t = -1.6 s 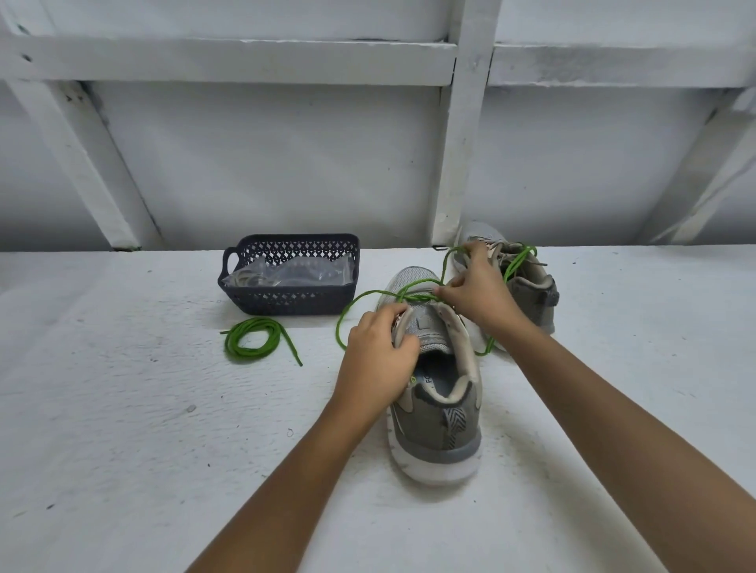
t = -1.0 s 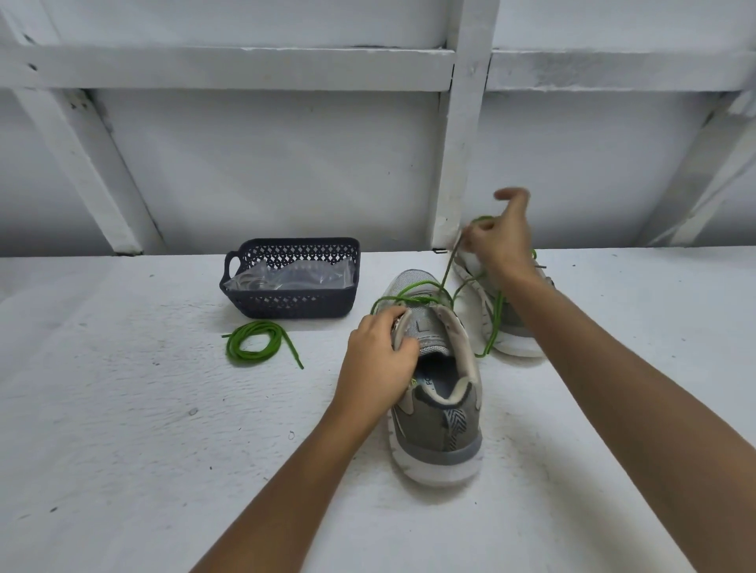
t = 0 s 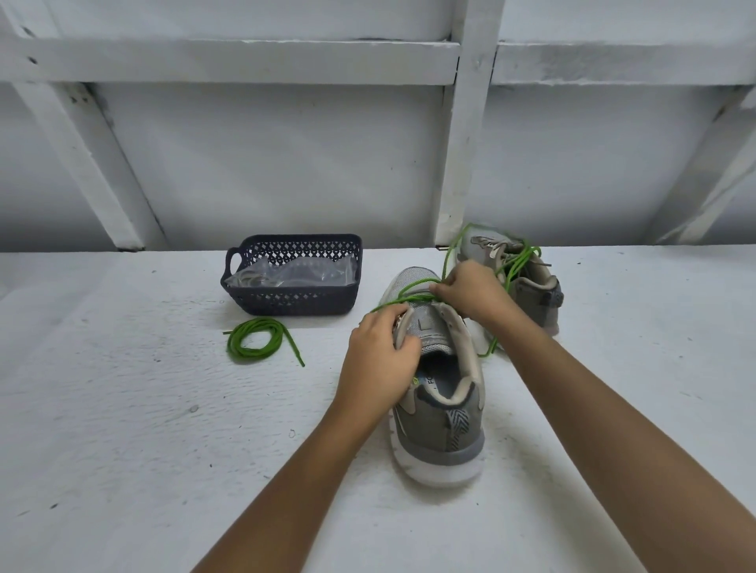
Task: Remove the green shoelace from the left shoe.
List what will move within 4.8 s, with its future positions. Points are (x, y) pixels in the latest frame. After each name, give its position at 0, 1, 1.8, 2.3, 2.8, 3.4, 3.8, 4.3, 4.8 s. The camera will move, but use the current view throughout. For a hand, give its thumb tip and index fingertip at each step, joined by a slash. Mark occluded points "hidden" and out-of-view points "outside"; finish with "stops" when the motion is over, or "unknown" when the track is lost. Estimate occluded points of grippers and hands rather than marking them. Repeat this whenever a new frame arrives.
green shoelace: (446, 274) (449, 287) (443, 289) (427, 265) (437, 287) (423, 293) (416, 296) (392, 317) (396, 311)
left hand: (410, 333)/(410, 301) (408, 332)/(409, 299) (396, 291)/(400, 294) (359, 224)/(364, 227) (402, 287)/(397, 278) (387, 334)/(391, 342) (403, 293)/(390, 296) (385, 321)/(380, 329) (404, 296)/(389, 314)
right hand: (431, 281)/(453, 299) (457, 249)/(468, 289) (451, 337)/(436, 308) (460, 337)/(441, 321) (458, 338)/(440, 321) (457, 336)/(445, 327) (457, 337)/(437, 319) (459, 336)/(452, 331) (456, 336)/(447, 334)

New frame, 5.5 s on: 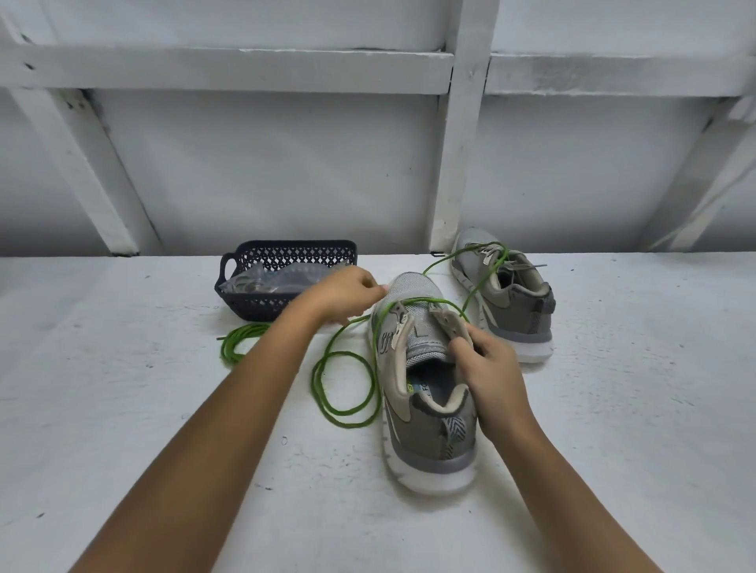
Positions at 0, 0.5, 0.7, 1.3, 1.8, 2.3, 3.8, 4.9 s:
green shoelace: (369, 331) (351, 335) (347, 334) (353, 327) (349, 330) (378, 311) (369, 310) (402, 277)
left hand: (389, 285)/(378, 303) (353, 251)/(357, 265) (337, 266)/(333, 252) (362, 272)/(369, 276) (371, 256)/(375, 254) (408, 259)/(410, 249) (398, 177)/(400, 207) (411, 172)/(433, 231)
right hand: (450, 342)/(447, 342) (451, 340)/(443, 335) (450, 341)/(440, 334) (450, 342)/(441, 336) (453, 312)/(433, 318) (427, 251)/(415, 265) (414, 239)/(407, 232) (399, 159)/(409, 189)

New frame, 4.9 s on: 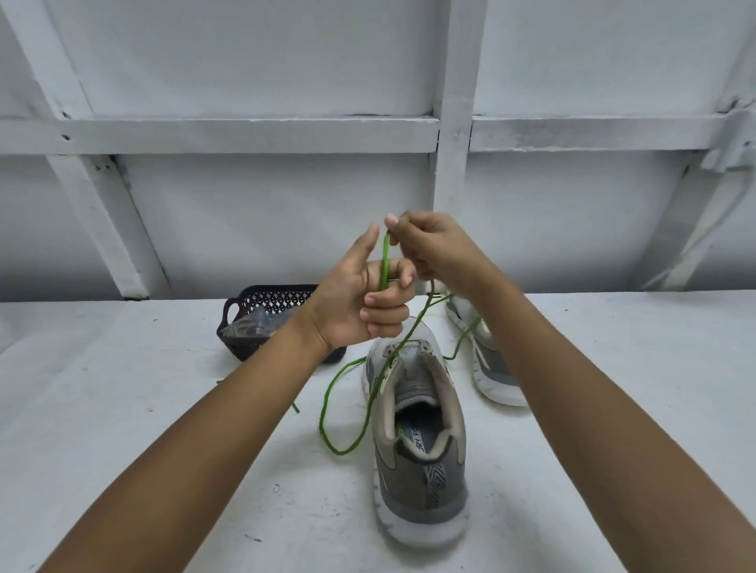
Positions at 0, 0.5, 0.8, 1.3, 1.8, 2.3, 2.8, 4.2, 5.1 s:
green shoelace: (390, 325) (358, 300) (372, 277) (376, 269) (364, 264) (393, 274) (340, 271) (362, 289) (326, 261)
left hand: (395, 230)/(415, 284) (335, 198)/(367, 213) (369, 228)/(392, 263) (386, 208)/(408, 234) (366, 208)/(397, 233) (415, 235)/(422, 283) (351, 222)/(374, 235) (379, 258)/(388, 310) (328, 204)/(355, 234)
right hand: (386, 216)/(396, 243) (371, 315)/(367, 345) (396, 243)/(390, 258) (390, 288)/(385, 301) (390, 306)/(386, 316) (394, 230)/(404, 251) (358, 321)/(359, 340) (368, 244)/(377, 253) (337, 299)/(336, 321)

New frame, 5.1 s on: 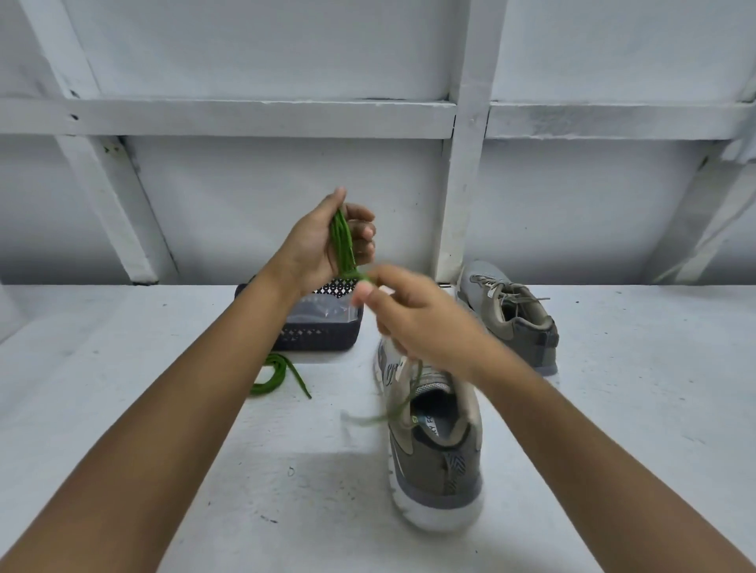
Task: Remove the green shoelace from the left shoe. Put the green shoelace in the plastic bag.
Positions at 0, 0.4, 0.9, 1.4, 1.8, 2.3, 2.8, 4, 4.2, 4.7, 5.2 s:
green shoelace: (344, 246) (374, 282) (335, 235) (371, 299) (369, 294) (363, 292) (364, 306) (302, 401) stops
clear plastic zip bag: (319, 310) (319, 310) (319, 310) (319, 310) (319, 310) (319, 310) (319, 310) (319, 310) (319, 310) (319, 310) (288, 296)
left hand: (345, 189)/(373, 220) (397, 225)/(414, 291) (322, 177)/(367, 202) (378, 240)/(396, 318) (379, 236)/(394, 302) (381, 241)/(389, 304) (388, 283)/(374, 307) (298, 377)/(287, 379) (297, 374)/(287, 376) (326, 305)/(320, 316) (356, 298)/(336, 320)
right hand: (357, 285)/(356, 307) (390, 215)/(396, 234) (361, 298)/(348, 322) (365, 252)/(383, 268) (380, 257)/(371, 281) (371, 284)/(364, 296) (377, 289)/(367, 304) (331, 387)/(334, 396) (334, 382)/(341, 387) (354, 271)/(362, 281) (353, 286)/(358, 285)

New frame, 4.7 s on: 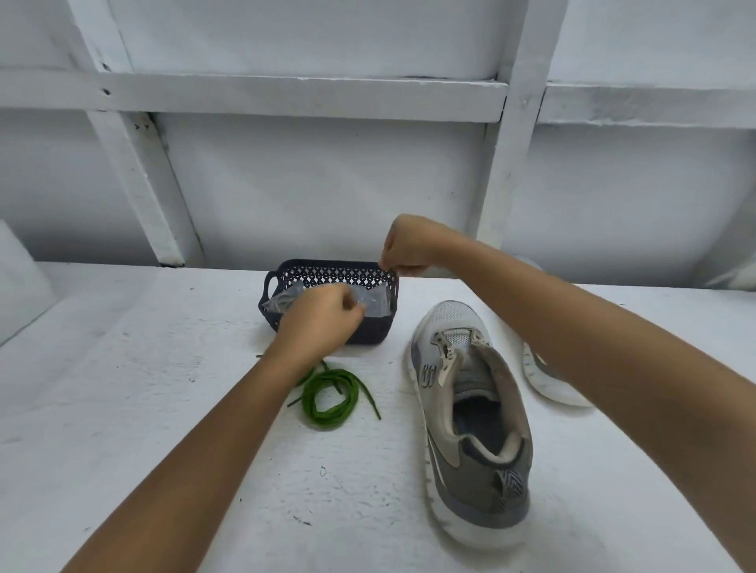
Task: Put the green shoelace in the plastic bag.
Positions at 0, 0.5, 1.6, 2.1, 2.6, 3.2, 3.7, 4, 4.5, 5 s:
clear plastic zip bag: (337, 299) (330, 295) (423, 275) (441, 257) (417, 270) (384, 269) (323, 282) (278, 281) (273, 294) (267, 286)
coiled grey shoelace: (286, 299) (293, 298) (376, 270) (449, 293) (441, 307) (468, 309) (453, 322) (468, 329) stops
left hand: (361, 299)/(354, 309) (390, 292)/(369, 314) (349, 229)/(361, 236) (377, 204)/(392, 220) (411, 265)/(417, 269) (368, 262)/(382, 257) (311, 280)/(318, 273) (270, 280)/(276, 275) (262, 293)/(267, 282) (254, 290)/(259, 279)
right hand: (390, 263)/(398, 274) (387, 278)/(394, 278) (492, 281)/(486, 284) (503, 314)/(501, 308) (498, 278)/(481, 295) (503, 279)/(464, 307) (471, 296)/(485, 311) (342, 402)/(376, 383) (338, 406)/(358, 395) (369, 385)/(376, 392)

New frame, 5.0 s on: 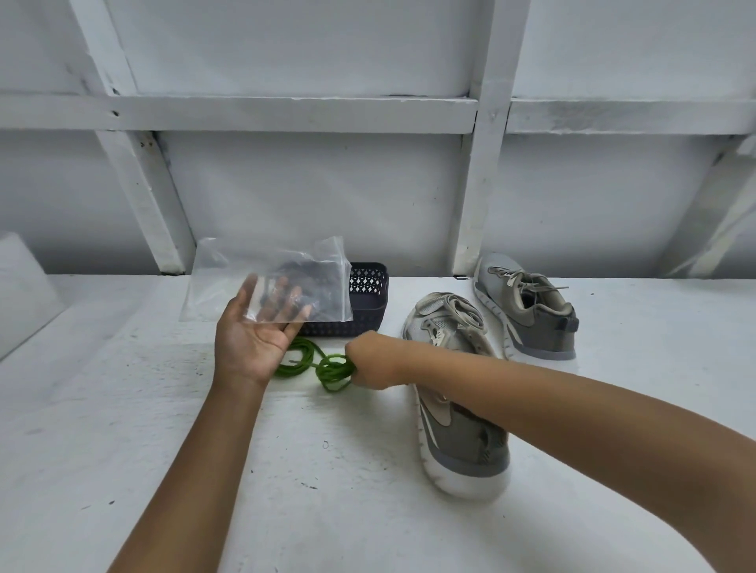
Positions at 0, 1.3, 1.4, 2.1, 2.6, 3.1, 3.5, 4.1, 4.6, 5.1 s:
green shoelace: (334, 371) (382, 277) (377, 283) (368, 299) (384, 289) (391, 246) (382, 226) (378, 327) (293, 331) (250, 334)
clear plastic zip bag: (269, 281) (315, 286) (319, 287) (332, 294) (350, 294) (393, 264) (381, 241) (371, 286) (283, 291) (248, 295)
left hand: (258, 284)/(263, 275) (295, 294)/(310, 279) (299, 293)/(317, 278) (350, 289)/(362, 291) (346, 296)/(393, 342) (424, 269)/(399, 210) (388, 195)/(394, 192) (355, 233)/(372, 227) (255, 238)/(275, 230) (224, 244)/(243, 237)
right hand: (365, 369)/(371, 373) (422, 290)/(409, 280) (408, 291)/(396, 279) (388, 302)/(362, 285) (400, 290)/(371, 280) (400, 258)/(402, 256) (387, 162)/(389, 178) (368, 206)/(370, 212) (361, 303)/(362, 316) (283, 372)/(287, 362)

